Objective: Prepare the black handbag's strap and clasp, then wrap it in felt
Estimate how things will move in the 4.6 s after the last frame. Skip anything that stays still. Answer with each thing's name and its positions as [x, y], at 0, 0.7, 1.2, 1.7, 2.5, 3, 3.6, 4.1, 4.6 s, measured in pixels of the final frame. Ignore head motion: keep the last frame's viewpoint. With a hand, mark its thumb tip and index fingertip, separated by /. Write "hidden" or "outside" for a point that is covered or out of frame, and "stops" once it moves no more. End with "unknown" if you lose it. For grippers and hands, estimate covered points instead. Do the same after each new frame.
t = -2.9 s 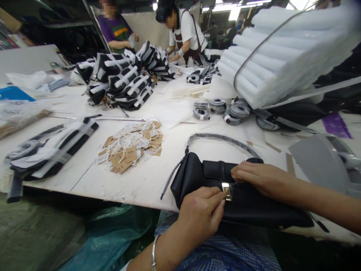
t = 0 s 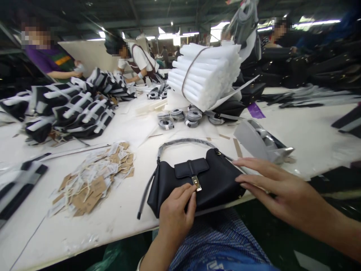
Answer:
right hand: [246, 184]/[235, 179] [201, 184]/[203, 187] [205, 207]/[206, 211] [242, 216]/[231, 207] [202, 187]/[204, 191] [212, 202]/[212, 206] [204, 187]/[203, 188] [202, 188]/[205, 193] [209, 190]/[207, 189]

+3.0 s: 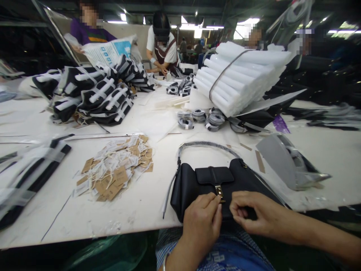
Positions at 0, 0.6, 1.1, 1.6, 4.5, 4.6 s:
black handbag: [220, 192] [223, 194] [221, 194] [221, 193] [216, 181] [217, 184]
left hand: [219, 207]/[225, 197] [219, 207]/[225, 197] [219, 207]/[224, 199] [219, 207]/[224, 196] [217, 214]/[223, 194] [214, 215]/[221, 194]
right hand: [241, 217]/[242, 222] [229, 198]/[226, 199] [227, 199]/[228, 204] [239, 205]/[235, 202] unknown

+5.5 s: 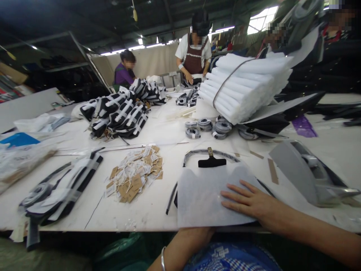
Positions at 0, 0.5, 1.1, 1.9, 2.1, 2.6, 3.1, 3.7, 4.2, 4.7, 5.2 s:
gray felt sheet: [216, 197] [217, 194] [219, 194] [219, 193] [219, 193] [218, 194] [219, 194] [217, 185] [217, 192] [217, 189] [219, 197]
left hand: [215, 225]/[220, 207] [216, 239]/[221, 222] [219, 209]/[221, 195] [220, 211]/[220, 197] [220, 211]/[220, 197] [219, 211]/[219, 194] [213, 212]/[214, 192] [208, 181]/[205, 173] [208, 180]/[206, 173] [210, 180]/[211, 179] [221, 217]/[218, 186]
right hand: [250, 211]/[221, 205] [249, 213]/[220, 204] [250, 214]/[224, 202] [241, 205]/[219, 200] [243, 208]/[220, 204] [235, 210]/[218, 195] [237, 212]/[225, 192] [230, 185]/[222, 172] [223, 175]/[217, 172] [226, 187]/[220, 178] [228, 198]/[218, 178]

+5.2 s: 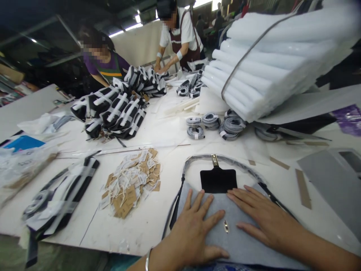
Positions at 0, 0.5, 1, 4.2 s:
black handbag: [228, 224] [233, 222] [229, 226] [227, 208]
gray felt sheet: [227, 225] [234, 228] [229, 236] [228, 211]
left hand: [230, 264]/[225, 211] [231, 270]/[226, 214] [229, 266]/[226, 215] [230, 248]/[233, 229]
right hand: [238, 224]/[227, 196] [216, 166]/[212, 152] [244, 231]/[221, 229] [196, 156]/[178, 144]

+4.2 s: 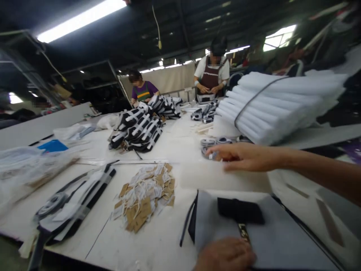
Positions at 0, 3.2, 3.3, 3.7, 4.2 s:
black handbag: [248, 233] [248, 233] [248, 233] [248, 233] [253, 242]
white foam pad: [226, 175] hidden hidden [246, 236] [251, 237]
long white foam strip: hidden outside [347, 117] outside outside
right hand: [223, 168]/[206, 157] outside outside outside outside

